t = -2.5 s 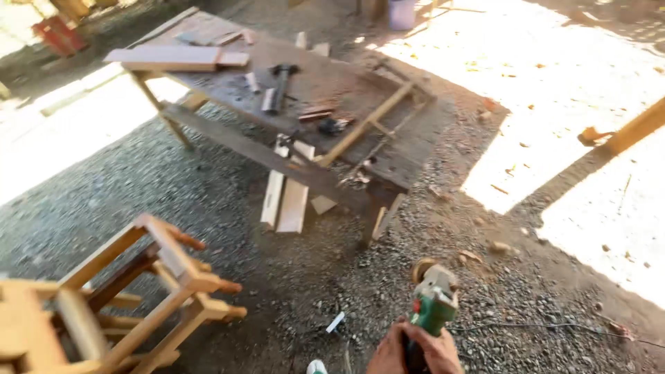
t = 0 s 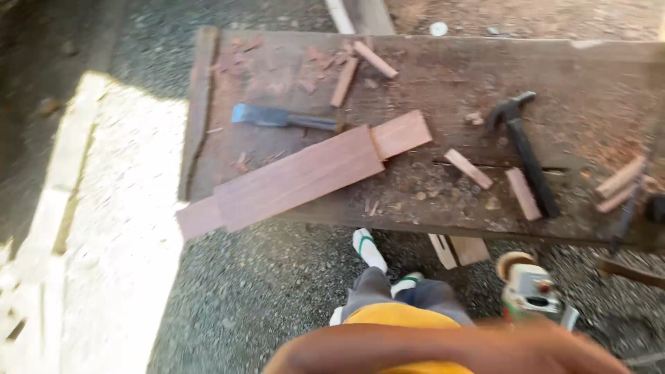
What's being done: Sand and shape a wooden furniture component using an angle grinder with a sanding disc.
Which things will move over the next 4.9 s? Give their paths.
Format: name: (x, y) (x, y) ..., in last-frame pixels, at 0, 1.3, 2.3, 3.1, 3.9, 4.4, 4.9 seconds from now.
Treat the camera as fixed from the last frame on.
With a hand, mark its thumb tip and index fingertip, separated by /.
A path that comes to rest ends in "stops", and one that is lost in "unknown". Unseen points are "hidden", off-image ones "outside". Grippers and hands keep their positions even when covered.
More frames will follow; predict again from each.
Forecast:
green angle grinder with sanding disc: (530, 301) (519, 353) (487, 305) (482, 309) outside outside outside
narrow wood offcut: (469, 168) (474, 169) outside stops
left hand: (551, 354)/(573, 323) (480, 153)/(446, 132) (474, 286)/(488, 298) (459, 291)/(465, 299) unknown
right hand: (495, 359)/(506, 339) (493, 360)/(507, 350) (467, 322)/(467, 308) (484, 329)/(481, 313) outside outside outside

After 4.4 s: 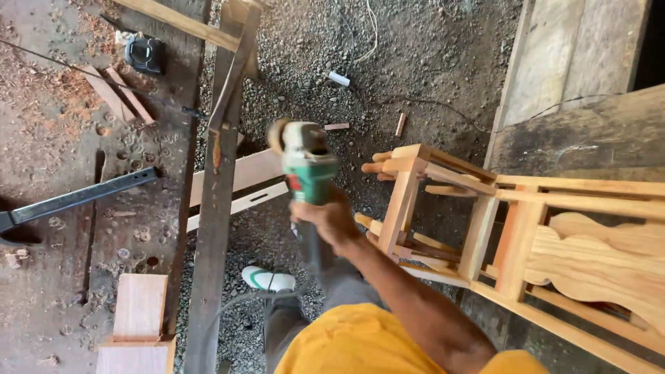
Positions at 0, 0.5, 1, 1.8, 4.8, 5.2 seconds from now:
green angle grinder with sanding disc: (310, 182) (438, 216) (483, 117) (491, 111) hidden (414, 195)
right hand: (294, 210)/(294, 199) (419, 219)/(413, 217) (471, 117)/(466, 119) (480, 108)/(474, 112) unknown

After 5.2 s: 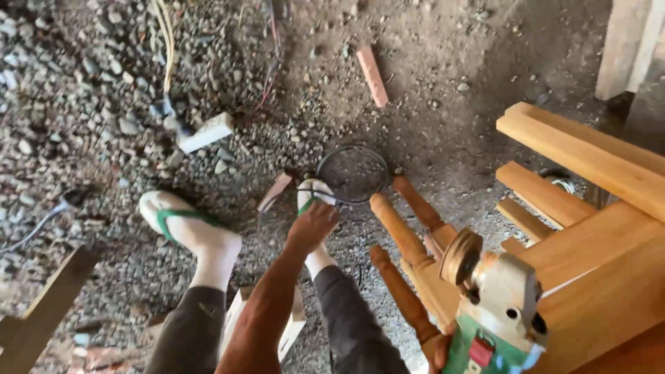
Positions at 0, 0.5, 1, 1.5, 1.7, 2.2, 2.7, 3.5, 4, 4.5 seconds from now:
green angle grinder with sanding disc: (494, 338) (490, 323) (416, 321) (406, 365) (410, 349) (436, 326) (429, 330) outside outside outside
white power strip: (206, 133) (206, 133) (206, 133) (206, 135) (218, 133) (225, 136) (223, 178) (217, 257) stops
left hand: (329, 225)/(334, 213) (301, 200)/(300, 200) (209, 196)/(213, 190) (162, 130)/(170, 132) (183, 121)/(189, 132) (205, 135)/(203, 139) (228, 132)/(225, 131) outside outside outside
right hand: (394, 352)/(398, 341) (306, 210)/(308, 210) (391, 359)/(392, 312) outside/(382, 338) outside/(384, 331) (406, 356)/(412, 311) (396, 360)/(407, 308) unknown

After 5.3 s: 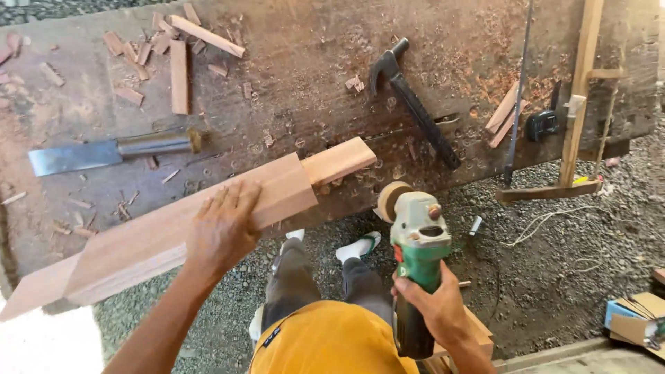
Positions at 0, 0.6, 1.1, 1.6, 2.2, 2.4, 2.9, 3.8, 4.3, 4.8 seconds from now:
green angle grinder with sanding disc: (419, 260) (366, 241) (358, 241) (361, 245) (416, 231) (421, 234) (364, 244) (412, 230) (373, 248) (370, 243)
wooden plank with tenon ends: (192, 229) (192, 235) (196, 235) (205, 231) (209, 230) (206, 235) (209, 234) (219, 229) (213, 236) (219, 231)
left hand: (247, 229)/(255, 183) (262, 235)/(269, 192) (260, 233)/(270, 193) (261, 226)/(271, 194) (263, 225)/(273, 197) (265, 224)/(274, 200) stops
right hand: (401, 282)/(404, 265) (351, 260)/(358, 238) (344, 261)/(352, 235) (348, 262)/(357, 236) (399, 248)/(407, 233) (397, 252)/(405, 238) (351, 264)/(357, 242) (395, 250)/(402, 238) (359, 269)/(366, 249) (359, 262)/(365, 243)

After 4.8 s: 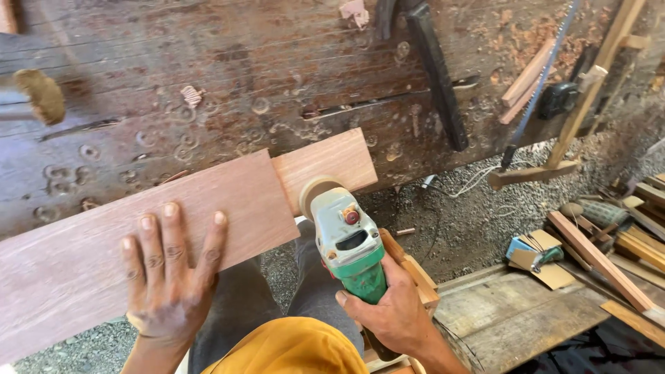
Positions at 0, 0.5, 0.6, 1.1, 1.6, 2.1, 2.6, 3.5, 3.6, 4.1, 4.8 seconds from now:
green angle grinder with sanding disc: (356, 265) (428, 243) (441, 241) (360, 266) (374, 262) (433, 244) (355, 270) (441, 241) (419, 253) (402, 259) (369, 272)
wooden plank with tenon ends: (120, 255) (124, 253) (118, 251) (94, 249) (108, 243) (104, 246) (106, 246) (124, 243) (124, 242) (134, 236) (133, 231)
left hand: (207, 245)/(218, 213) (204, 250)/(219, 213) (200, 252)/(216, 210) (190, 262)/(205, 193) (189, 257)/(205, 194) (188, 255)/(206, 195) (193, 255)/(208, 200) (202, 265)/(211, 205) (201, 263)/(210, 205) (205, 255)/(211, 208) (181, 263)/(201, 195)
right hand: (343, 296)/(348, 261) (406, 267)/(411, 247) (415, 265)/(420, 241) (344, 303)/(349, 261) (356, 292)/(364, 259) (404, 270)/(410, 244) (335, 303)/(342, 254) (411, 268)/(417, 248) (394, 283)/(398, 256) (385, 289)/(389, 261) (358, 303)/(361, 253)

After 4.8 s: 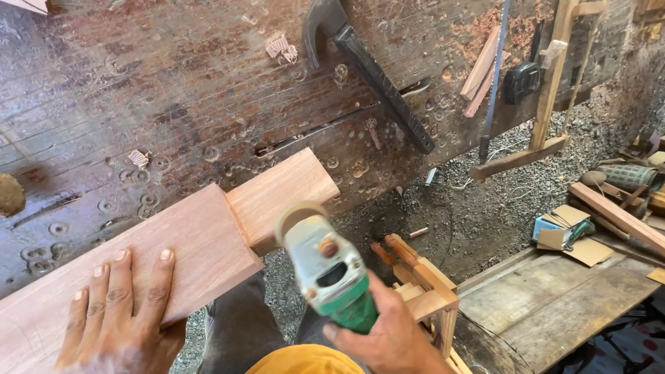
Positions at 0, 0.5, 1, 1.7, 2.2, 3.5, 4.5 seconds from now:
green angle grinder with sanding disc: (341, 295) (382, 264) (307, 288) (397, 245) (348, 261) (341, 224) (270, 235)
wooden plank with tenon ends: (104, 296) (50, 316) (39, 325) (66, 318) (8, 318) (9, 287) outside
left hand: (160, 316)/(165, 249) (135, 309)/(145, 237) (131, 304)/(146, 235) (135, 302)/(151, 240) (125, 286)/(116, 228) (115, 274)/(109, 223) (100, 239)/(84, 208)
right hand: (331, 330)/(331, 277) (360, 297)/(367, 265) (296, 329)/(301, 274) (378, 271)/(382, 242) (323, 287)/(328, 260) (315, 251)/(322, 230) (246, 267)/(255, 231)

